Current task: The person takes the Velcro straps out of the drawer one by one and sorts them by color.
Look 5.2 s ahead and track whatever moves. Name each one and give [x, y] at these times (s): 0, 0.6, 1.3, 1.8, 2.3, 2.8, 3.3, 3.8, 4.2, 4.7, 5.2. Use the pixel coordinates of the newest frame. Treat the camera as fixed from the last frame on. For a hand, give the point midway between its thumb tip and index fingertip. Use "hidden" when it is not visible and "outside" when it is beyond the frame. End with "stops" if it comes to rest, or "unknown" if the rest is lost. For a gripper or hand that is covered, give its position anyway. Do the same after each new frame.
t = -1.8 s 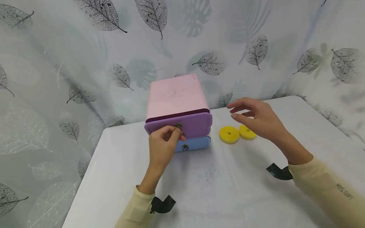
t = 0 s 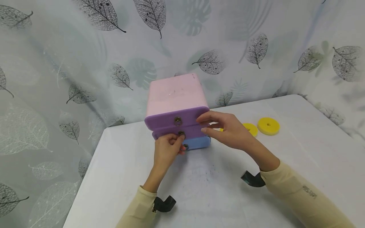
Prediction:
purple middle drawer: [184, 132] [182, 137] [182, 145] [184, 149] stops
large red Velcro roll: hidden hidden [194, 143] [194, 143] [196, 144] [196, 143] [196, 143] [195, 141] [196, 141] [197, 139] [198, 136]
left hand: [185, 139] [184, 150] [185, 162] [186, 166] stops
right hand: [202, 127] [201, 126] [196, 137] [195, 144] [194, 148] [195, 147] [196, 144] [196, 143] [196, 142] [197, 141] [197, 139]

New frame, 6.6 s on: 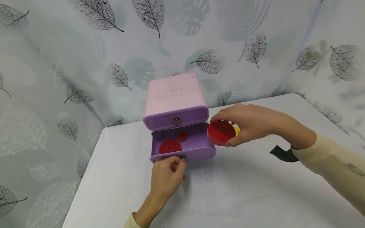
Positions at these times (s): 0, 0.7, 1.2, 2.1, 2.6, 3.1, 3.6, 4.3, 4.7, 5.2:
large red Velcro roll: [221, 132] [230, 140] [232, 145] [233, 152] stops
right hand: [219, 136] [230, 142] [232, 147] [233, 153] [234, 154] [233, 155] [233, 155] [231, 151] [216, 133] [190, 137]

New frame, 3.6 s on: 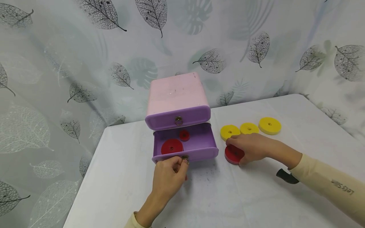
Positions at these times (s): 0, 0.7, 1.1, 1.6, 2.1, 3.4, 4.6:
right hand: [235, 155] [233, 151] [218, 133] [192, 136] [179, 141] [174, 151] [171, 147]

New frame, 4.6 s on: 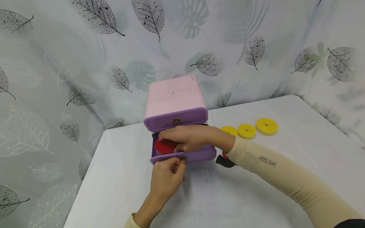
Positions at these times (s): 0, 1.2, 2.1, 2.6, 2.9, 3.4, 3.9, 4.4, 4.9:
large red Velcro roll: [166, 146] [166, 143] [175, 138] [181, 135] [186, 134] [197, 133] [208, 133] [220, 132] [234, 131]
right hand: [169, 148] [170, 145] [176, 141] [182, 140] [188, 139] [198, 137] [208, 135] [220, 133] [233, 132]

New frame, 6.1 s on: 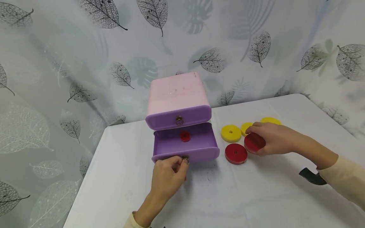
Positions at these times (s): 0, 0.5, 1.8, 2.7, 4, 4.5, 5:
large red Velcro roll: [255, 143] [259, 146] [260, 152] stops
small red Velcro roll: [185, 136] [185, 136] [185, 136] [185, 136] [189, 144] [189, 143] [189, 140]
right hand: [252, 145] [256, 149] [245, 135] [192, 139] [190, 147] [189, 147] [190, 144]

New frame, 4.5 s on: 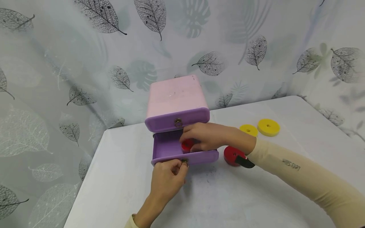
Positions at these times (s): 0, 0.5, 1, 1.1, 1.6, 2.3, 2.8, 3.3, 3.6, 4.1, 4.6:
small red Velcro roll: [188, 145] [188, 142] [190, 139] [191, 138] [194, 135] [201, 133] [210, 132] [219, 131] [226, 130] [236, 127] [246, 126]
right hand: [188, 149] [189, 146] [191, 143] [192, 143] [195, 140] [202, 138] [210, 137] [220, 135] [227, 134] [236, 132] [246, 131]

